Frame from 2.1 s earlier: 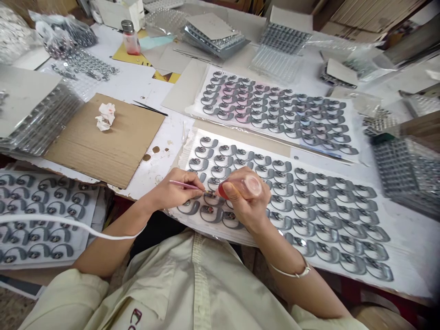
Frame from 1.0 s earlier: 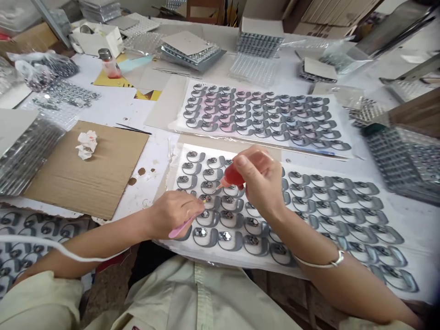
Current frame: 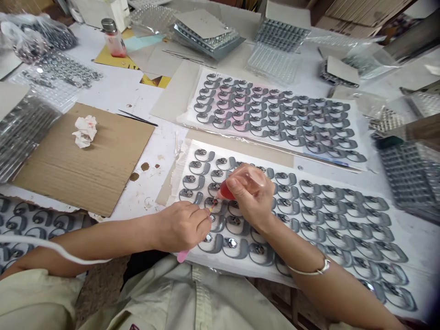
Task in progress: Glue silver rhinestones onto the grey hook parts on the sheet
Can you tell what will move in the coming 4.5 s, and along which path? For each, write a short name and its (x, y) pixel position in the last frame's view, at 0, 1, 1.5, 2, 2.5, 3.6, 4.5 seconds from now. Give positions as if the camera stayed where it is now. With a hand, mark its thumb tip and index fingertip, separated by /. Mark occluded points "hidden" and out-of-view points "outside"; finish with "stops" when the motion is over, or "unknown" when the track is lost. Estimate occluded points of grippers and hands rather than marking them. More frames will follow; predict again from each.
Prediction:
red glue squeeze bottle: (241, 184) (249, 192) (246, 193) (246, 194) (249, 198) (246, 202) (243, 200)
pink pickup stick: (184, 253) (183, 254) (183, 254) (182, 251) (182, 231) (185, 208) (184, 197)
left hand: (206, 222)/(206, 222) (207, 223)/(207, 223) (207, 223)/(206, 223) (206, 221)/(205, 222) (200, 215)/(207, 217) (203, 207)/(206, 210) (202, 203)/(205, 204)
right hand: (227, 177)/(230, 187) (231, 187)/(236, 191) (228, 188)/(233, 192) (230, 188)/(233, 193) (230, 191)/(235, 195) (226, 196)/(231, 201) (224, 194)/(228, 199)

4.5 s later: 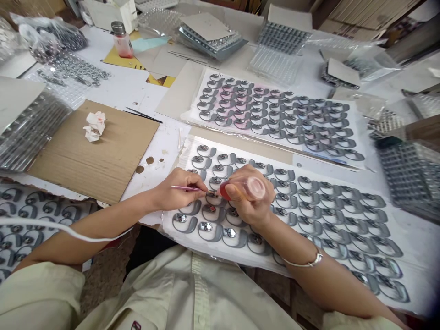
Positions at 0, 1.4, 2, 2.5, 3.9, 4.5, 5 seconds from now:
red glue squeeze bottle: (243, 189) (247, 152) (239, 157) (241, 157) (245, 161) stops
pink pickup stick: (187, 188) (191, 212) (193, 220) stops
right hand: (225, 184)/(228, 188) (238, 140)/(239, 155) (228, 148)/(231, 162) (229, 150)/(231, 161) (231, 157)/(234, 160) stops

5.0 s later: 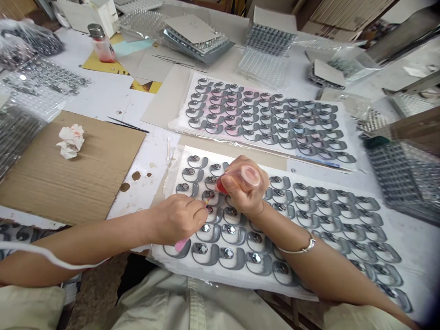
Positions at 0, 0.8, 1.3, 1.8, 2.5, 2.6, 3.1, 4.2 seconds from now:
red glue squeeze bottle: (239, 179) (239, 181) (240, 185) (238, 187) (236, 186) (236, 186) (262, 162) (239, 176)
pink pickup stick: (181, 245) (179, 235) (181, 197) (179, 189) (179, 186) (179, 186) (179, 189) (54, 132)
left hand: (201, 213)/(201, 216) (197, 210)/(201, 213) (198, 199)/(203, 201) (201, 196)/(202, 197) (202, 196)/(200, 195) (202, 196)/(200, 195) (200, 196)/(201, 197) (75, 129)/(67, 135)
right hand: (222, 176)/(227, 177) (220, 177)/(227, 180) (217, 183)/(225, 183) (216, 185)/(224, 184) (216, 183)/(222, 184) (216, 182)/(222, 185) (280, 140)/(259, 156) (237, 187)/(229, 168)

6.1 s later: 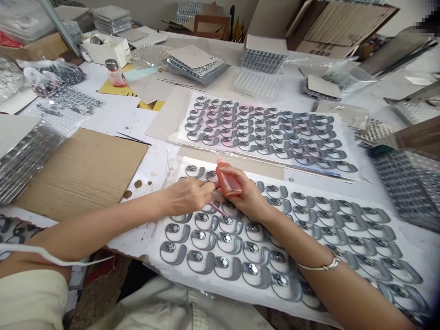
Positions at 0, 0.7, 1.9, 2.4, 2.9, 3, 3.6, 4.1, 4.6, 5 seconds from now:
red glue squeeze bottle: (228, 180) (232, 181) (243, 180) (252, 181) (265, 186) (265, 187) (249, 196) (255, 198) (248, 202) (242, 211)
pink pickup stick: (217, 208) hidden (216, 201) (217, 197) (218, 198) (218, 199) (204, 248) (164, 168) (127, 149) (197, 185)
crumpled white tissue: hidden (116, 154) (116, 154) (116, 154) (116, 154) (116, 154) (116, 154) (116, 154) (130, 155) (209, 200)
grey hook part: (208, 206) (208, 206) (208, 206) (208, 206) (208, 206) (208, 206) (219, 204) (220, 199) (214, 201) (221, 208)
right hand: (221, 191)/(218, 170) (221, 193)/(223, 169) (228, 193)/(235, 167) (234, 191)/(245, 165) (241, 193)/(260, 168) (242, 193)/(260, 168) (225, 208)/(243, 180) (229, 205)/(248, 181) (229, 209)/(248, 189) (229, 214)/(242, 205)

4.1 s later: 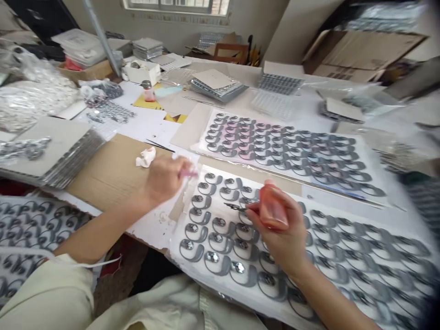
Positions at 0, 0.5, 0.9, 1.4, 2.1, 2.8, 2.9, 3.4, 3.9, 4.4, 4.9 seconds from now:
red glue squeeze bottle: (272, 207) (265, 210) (260, 217) (268, 221) (267, 221) (269, 221) (270, 220) (264, 224) (266, 222) (263, 218) (263, 216)
pink pickup stick: (188, 173) (156, 154) (218, 190) (230, 193) (230, 192) (230, 193) (230, 193) (219, 185) (131, 156) (173, 170) (162, 162)
crumpled white tissue: (145, 158) (158, 160) (230, 204) (231, 217) (236, 204) (237, 205) (236, 204) (229, 199) (143, 172) (138, 170) (138, 170)
grey hook part: (236, 207) (231, 209) (239, 215) (244, 215) (246, 214) (246, 214) (246, 215) (237, 209) (233, 208) stops
left hand: (185, 166)/(182, 168) (164, 161)/(157, 165) (243, 206)/(218, 205) (251, 215)/(222, 207) (251, 213)/(234, 208) (248, 212)/(232, 211) (247, 210)/(231, 212) (226, 192)/(222, 202) (147, 163)/(137, 158) (173, 172)/(165, 178) (161, 165)/(158, 169)
right hand: (247, 212)/(266, 191) (245, 216)/(266, 197) (246, 221)/(261, 210) (246, 222)/(265, 214) (251, 221)/(266, 216) (250, 221)/(269, 215) (250, 221)/(270, 214) (250, 224)/(261, 222) (247, 220)/(265, 219) (244, 217)/(266, 209) (245, 217)/(265, 210)

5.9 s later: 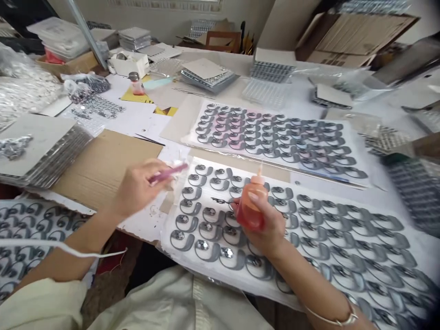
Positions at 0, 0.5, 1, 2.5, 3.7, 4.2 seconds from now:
red glue squeeze bottle: (253, 204) (253, 211) (255, 216) (281, 170) (251, 155) (243, 161)
pink pickup stick: (168, 173) (231, 239) (228, 237) (148, 128) (203, 204) (203, 212)
crumpled white tissue: (167, 183) (220, 201) (213, 199) hidden (146, 160) (146, 160)
left hand: (172, 179)/(172, 176) (219, 214)/(230, 206) (213, 212)/(223, 204) (170, 149)/(172, 142) (215, 187)/(221, 185) (217, 187)/(219, 187)
right hand: (234, 207)/(252, 196) (236, 215)/(253, 206) (237, 218)/(253, 213) (254, 178)/(279, 151) (243, 149)/(242, 160) (230, 159)/(232, 167)

